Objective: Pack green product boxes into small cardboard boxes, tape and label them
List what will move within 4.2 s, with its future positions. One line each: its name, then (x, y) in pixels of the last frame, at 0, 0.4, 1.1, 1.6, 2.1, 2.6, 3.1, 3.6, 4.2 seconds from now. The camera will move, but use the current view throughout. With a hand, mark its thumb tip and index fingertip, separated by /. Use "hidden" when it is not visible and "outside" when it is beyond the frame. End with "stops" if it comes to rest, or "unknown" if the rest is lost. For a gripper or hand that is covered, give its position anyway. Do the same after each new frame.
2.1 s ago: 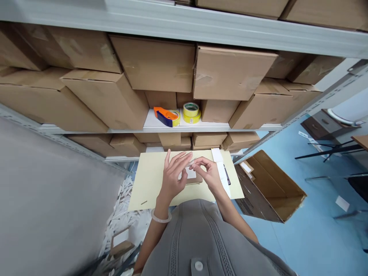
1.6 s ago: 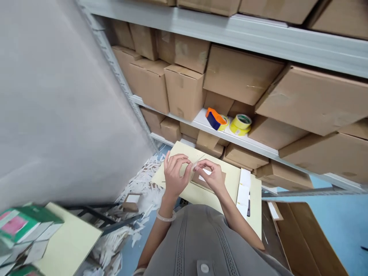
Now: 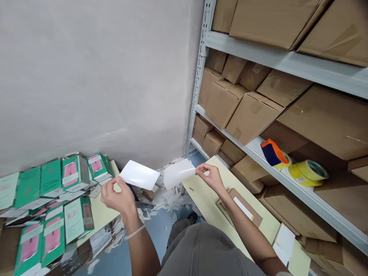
white shipping label: (140, 176) (126, 182) (187, 157) (265, 174) (292, 196) (256, 222) (265, 204) (263, 201) (247, 209)
label backing paper: (179, 172) (181, 146) hidden hidden hidden hidden hidden hidden hidden
left hand: (119, 180)/(121, 180) (120, 181)/(122, 183) (187, 163)/(187, 163) (270, 197)/(268, 188) (282, 196)/(279, 187) (261, 203)/(262, 212) (266, 206)/(263, 199) (259, 193)/(254, 191) (241, 200)/(238, 200)
right hand: (197, 171)/(196, 172) (188, 146)/(185, 141) (202, 164)/(199, 158) (283, 183)/(275, 183) (310, 210)/(304, 204) (262, 211)/(263, 212) (283, 215)/(282, 213) (276, 216)/(270, 215) (254, 216)/(256, 221)

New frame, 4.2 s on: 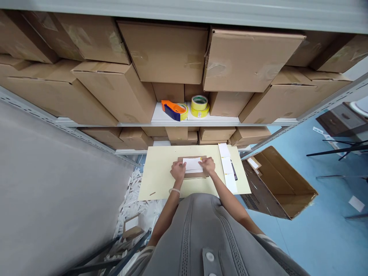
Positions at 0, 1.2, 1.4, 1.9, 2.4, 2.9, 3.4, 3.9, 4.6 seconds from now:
white shipping label: (193, 164) (192, 166) (193, 166) (193, 166) (192, 166) (197, 170) (258, 199) (303, 228) (316, 212)
small brown cardboard box: (193, 167) (193, 167) (193, 167) (193, 167) (192, 167) (197, 170) (258, 199) (304, 229) (316, 212)
left hand: (185, 163)/(184, 165) (186, 165)/(180, 165) (186, 165)/(177, 165) (185, 165)/(178, 166) (185, 166)/(176, 166) (189, 168)/(186, 170) (244, 192)/(238, 186) (290, 211)/(281, 201) (301, 193)/(295, 190)
right hand: (199, 163)/(202, 164) (199, 165)/(208, 163) (200, 165)/(209, 164) (199, 164)/(208, 166) (200, 164)/(206, 168) (209, 170)/(213, 170) (291, 221)/(289, 214) (355, 271)/(339, 257) (360, 237)/(343, 232)

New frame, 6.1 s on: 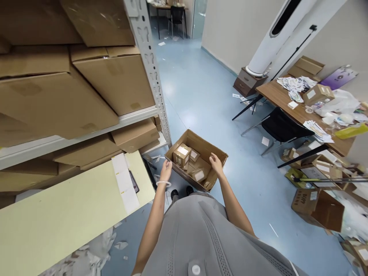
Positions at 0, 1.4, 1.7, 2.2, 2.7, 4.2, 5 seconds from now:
left hand: (171, 162)/(167, 160) outside unknown
right hand: (210, 157)/(210, 153) outside outside unknown

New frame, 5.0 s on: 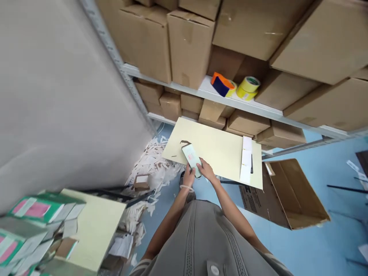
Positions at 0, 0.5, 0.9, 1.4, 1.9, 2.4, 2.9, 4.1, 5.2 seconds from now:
pale green product box: (192, 158) (219, 139) (221, 145) (215, 140) (217, 140) (216, 137) (214, 140) (216, 141) (234, 136)
mint green bottle: hidden hidden hidden hidden (213, 140) (213, 140) (212, 140) (245, 126) (231, 128)
left hand: (193, 168)/(190, 162) (216, 145)/(213, 141) (220, 150)/(217, 138) (213, 140)/(211, 137) (209, 134)/(214, 135) (214, 141)/(214, 136) (212, 146)/(214, 135) (214, 146)/(213, 135) (223, 122)/(218, 122)
right hand: (197, 165)/(196, 159) (218, 148)/(220, 143) (221, 151)/(222, 144) (219, 144)/(218, 141) (223, 138)/(219, 142) (223, 137)/(220, 135) (212, 144)/(215, 136) (262, 123)/(261, 120) (249, 137)/(259, 124)

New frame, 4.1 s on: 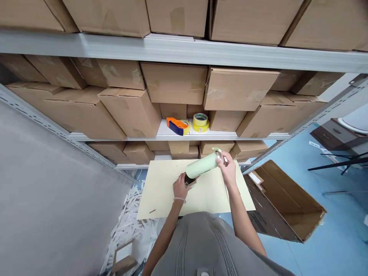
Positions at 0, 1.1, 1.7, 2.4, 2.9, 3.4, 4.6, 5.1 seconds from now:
mint green bottle: (204, 165) (191, 174) (194, 179) (185, 182) (191, 179) (193, 177) (189, 176) (191, 174)
left hand: (190, 186)/(186, 174) (179, 173)/(177, 170) (179, 179)/(180, 163) (170, 170)/(170, 180) (167, 171)/(178, 169) unknown
right hand: (216, 160)/(216, 155) (208, 180)/(214, 161) (208, 173)/(202, 179) (194, 208)/(194, 176) (208, 174)/(204, 178) (209, 174)/(202, 182) (193, 186)/(194, 169) (206, 179)/(217, 160)

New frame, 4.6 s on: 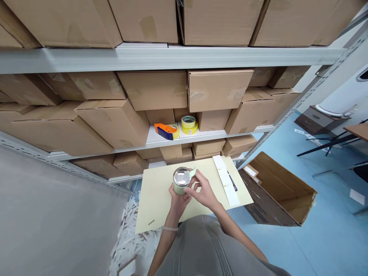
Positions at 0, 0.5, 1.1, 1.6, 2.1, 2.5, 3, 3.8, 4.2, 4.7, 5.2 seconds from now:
pale green product box: (187, 191) (187, 191) (187, 191) (182, 185) (183, 185) (183, 185) (183, 184) (185, 181) (185, 182) stops
mint green bottle: (182, 181) (184, 179) (192, 182) (196, 172) (186, 179) (183, 180) (181, 184) (183, 183) hidden hidden hidden
left hand: (175, 183)/(187, 181) (167, 181)/(176, 181) (180, 182)/(180, 179) (179, 183)/(181, 180) (188, 188)/(180, 177) (187, 190)/(179, 177) (184, 190)/(180, 177) (188, 191)/(175, 176) (184, 185)/(183, 180) (182, 189)/(179, 180) (180, 189)/(179, 181)
right hand: (185, 190)/(186, 173) (198, 182)/(207, 160) (202, 177)/(204, 174) (200, 168)/(206, 166) (187, 176)/(189, 169) (181, 184)/(182, 175) (180, 190)/(180, 178) (198, 178)/(199, 171) (191, 178)/(189, 172) (180, 188)/(179, 178) (179, 189)/(178, 179)

